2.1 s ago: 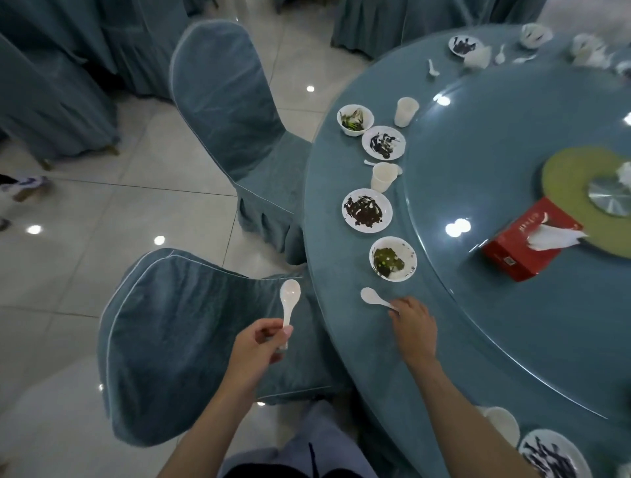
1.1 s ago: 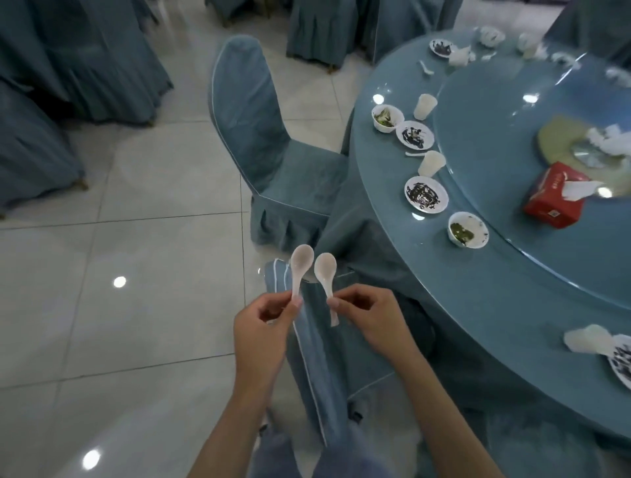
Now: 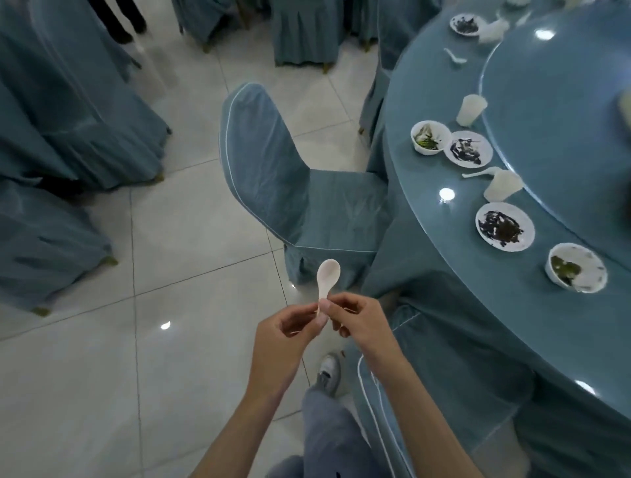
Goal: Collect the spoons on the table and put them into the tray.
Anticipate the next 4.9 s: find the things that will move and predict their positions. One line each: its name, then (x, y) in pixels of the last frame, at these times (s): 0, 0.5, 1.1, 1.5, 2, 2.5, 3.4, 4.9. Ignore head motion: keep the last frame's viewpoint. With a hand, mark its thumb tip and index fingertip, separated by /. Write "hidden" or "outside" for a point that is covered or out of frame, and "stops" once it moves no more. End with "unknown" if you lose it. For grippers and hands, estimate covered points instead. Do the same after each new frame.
white ceramic spoon stack: (326, 280) (348, 187) (381, 126) (412, 123) (414, 118) (399, 110) (394, 105) (303, 44)
white ceramic spoon: (482, 172) (482, 172) (482, 172) (482, 172) (489, 167) (483, 168) (478, 159) (306, 47)
left hand: (324, 316)/(322, 305) (341, 213)/(341, 203) (366, 147)/(371, 136) (396, 138)/(401, 132) (401, 129)/(405, 124) (385, 122)/(390, 117) (380, 120)/(384, 116) (283, 54)/(291, 57)
right hand: (323, 302)/(320, 307) (389, 215)/(395, 222) (433, 180)/(433, 186) (456, 173)/(461, 176) (474, 175)/(473, 179) (469, 179)/(469, 183) (466, 164)/(466, 167) (294, 51)/(295, 59)

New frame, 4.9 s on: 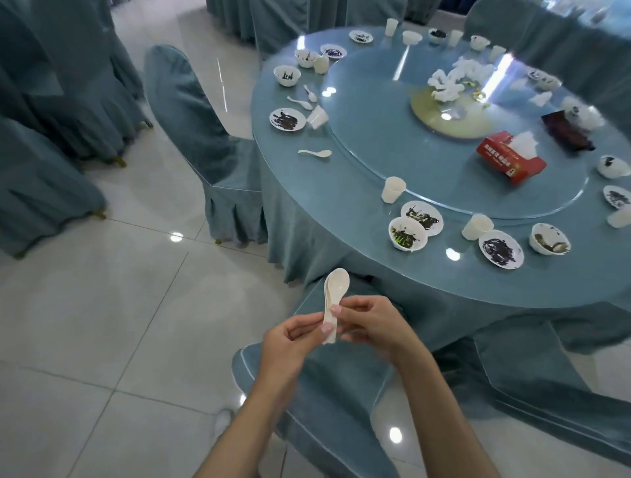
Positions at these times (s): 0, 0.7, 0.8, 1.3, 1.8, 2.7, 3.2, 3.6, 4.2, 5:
white ceramic spoon stack: (332, 294) (217, 231) (217, 217) (223, 150) (227, 98) (281, 108) (284, 106) (267, 99) (225, 63) (244, 62)
white ceramic spoon: (336, 293) (219, 232) (219, 217) (221, 146) (225, 96) hidden hidden hidden hidden hidden
white ceramic spoon: (317, 153) (317, 153) (317, 153) (317, 153) (317, 153) (317, 153) (318, 160) (287, 119) (228, 72) hidden
left hand: (330, 328)/(325, 316) (204, 259)/(210, 251) (204, 244)/(209, 238) (212, 168)/(217, 164) (215, 109)/(223, 110) (276, 116)/(278, 117) (275, 114)/(276, 114) (257, 105)/(260, 108) (212, 68)/(218, 71) (235, 64)/(237, 68)
right hand: (329, 310)/(327, 314) (209, 241)/(216, 257) (209, 224)/(216, 241) (214, 155)/(224, 164) (227, 107)/(225, 112) (295, 126)/(291, 127) (329, 157)/(327, 161) (294, 110)/(294, 113) (236, 68)/(237, 71) (275, 71)/(274, 74)

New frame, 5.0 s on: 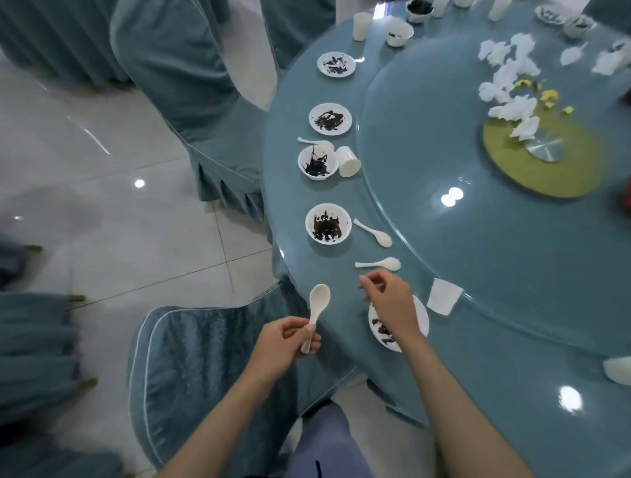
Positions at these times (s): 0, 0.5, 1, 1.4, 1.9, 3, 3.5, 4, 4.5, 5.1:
white ceramic spoon stack: (317, 307) (292, 294) (267, 312) (279, 332) (253, 282) (256, 164) (320, 141) (329, 128) (315, 99) (294, 64)
white ceramic spoon: (382, 263) (371, 267) (308, 302) (281, 342) (255, 282) hidden hidden hidden hidden hidden
white ceramic spoon: (376, 235) (376, 235) (376, 235) (376, 235) (376, 235) (376, 235) (374, 233) (380, 241) (334, 145) (301, 86)
left hand: (312, 328)/(314, 328) (287, 314)/(291, 315) (259, 333)/(265, 333) (268, 352)/(277, 354) (239, 302)/(251, 302) (238, 169)/(243, 173) (301, 139)/(305, 145) (312, 127)/(317, 131) (299, 99)/(299, 105) (281, 65)/(286, 70)
right hand: (362, 277)/(364, 285) (380, 264)/(377, 263) (306, 314)/(306, 313) (282, 362)/(279, 362) (251, 309)/(249, 297) (293, 202)/(286, 188) (370, 221)/(361, 231) (373, 229)/(366, 231) (320, 131)/(319, 137) (293, 70)/(291, 77)

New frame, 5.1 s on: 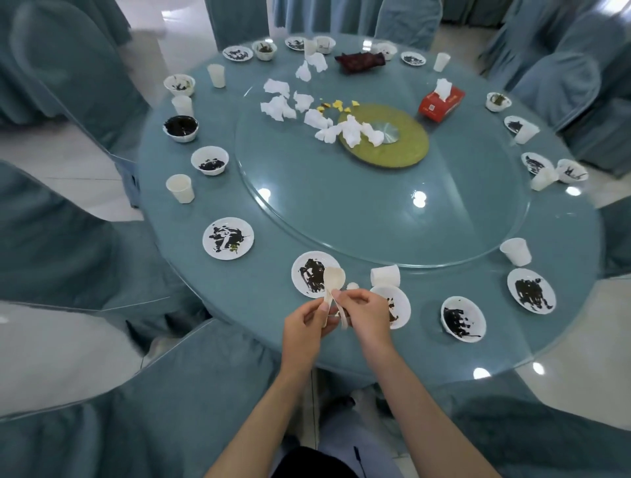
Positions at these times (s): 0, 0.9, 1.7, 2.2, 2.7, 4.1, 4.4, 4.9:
white ceramic spoon stack: (331, 288) (327, 296) (318, 278) (321, 273) (318, 285) (279, 331) (276, 328) (301, 317)
white ceramic spoon: (335, 291) (329, 295) (319, 280) (321, 275) (318, 286) hidden hidden hidden
white spoon with food residue: (352, 288) (352, 288) (352, 288) (352, 288) (352, 288) (340, 299) (337, 309) (342, 305)
left hand: (324, 305)/(331, 302) (327, 312)/(326, 305) (328, 299)/(327, 296) (319, 285)/(315, 282) (315, 307)/(315, 300) (284, 354)/(282, 351) (282, 351)/(278, 349) (307, 339)/(301, 336)
right hand: (334, 293)/(339, 298) (328, 298)/(328, 305) (323, 287)/(324, 292) (320, 279)/(324, 284) (317, 290)/(324, 295) (332, 321)/(335, 319) (331, 332)/(329, 336) (334, 333)/(339, 337)

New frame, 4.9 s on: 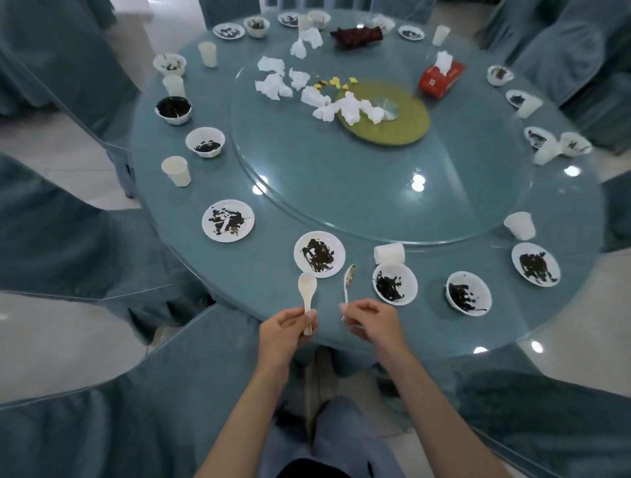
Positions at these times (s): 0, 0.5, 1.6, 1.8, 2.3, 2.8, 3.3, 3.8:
white ceramic spoon stack: (307, 294) (326, 349) outside outside outside outside outside outside
white spoon with food residue: (348, 282) (339, 339) outside outside outside outside outside outside
left hand: (314, 315)/(308, 313) (337, 381)/(330, 373) outside outside outside outside outside outside
right hand: (341, 309)/(346, 313) (345, 374)/(344, 378) outside outside outside outside outside outside

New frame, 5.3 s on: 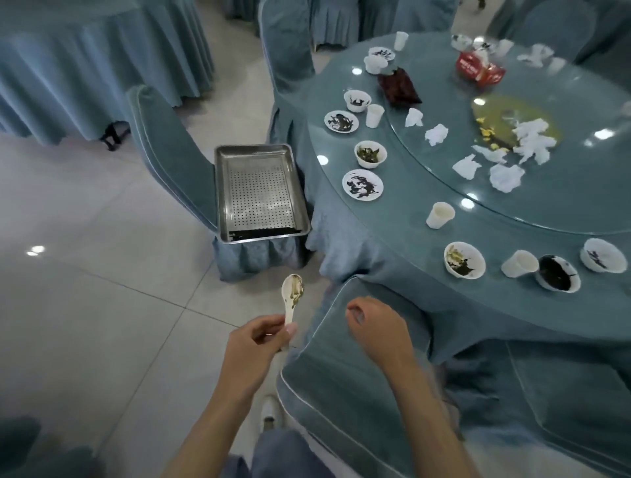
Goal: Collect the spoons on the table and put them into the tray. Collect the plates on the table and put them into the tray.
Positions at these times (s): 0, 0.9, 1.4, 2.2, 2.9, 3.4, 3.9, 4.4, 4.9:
white ceramic spoon stack: (291, 297) (267, 173) (273, 160) (270, 219) (273, 206) hidden hidden hidden hidden
white spoon with food residue: (293, 295) (269, 173) (275, 160) (271, 219) (273, 206) hidden hidden hidden hidden
white plate with dark sauce: (362, 184) (362, 184) (362, 184) (362, 184) (362, 184) (362, 184) (362, 184) (363, 185) (352, 163)
left hand: (293, 325)/(287, 317) (256, 187)/(257, 187) (265, 168)/(265, 168) (262, 223)/(263, 223) (267, 207)/(270, 203) (302, 157)/(307, 157) (335, 162)/(344, 160) (349, 171)/(358, 173) (339, 154)/(347, 144)
right hand: (353, 309)/(351, 315) (299, 192)/(302, 201) (306, 166)/(307, 174) (291, 196)/(291, 197) (298, 191)/(298, 195) (327, 170)/(326, 174) (373, 181)/(372, 184) (378, 190)/(380, 194) (368, 174)/(370, 172)

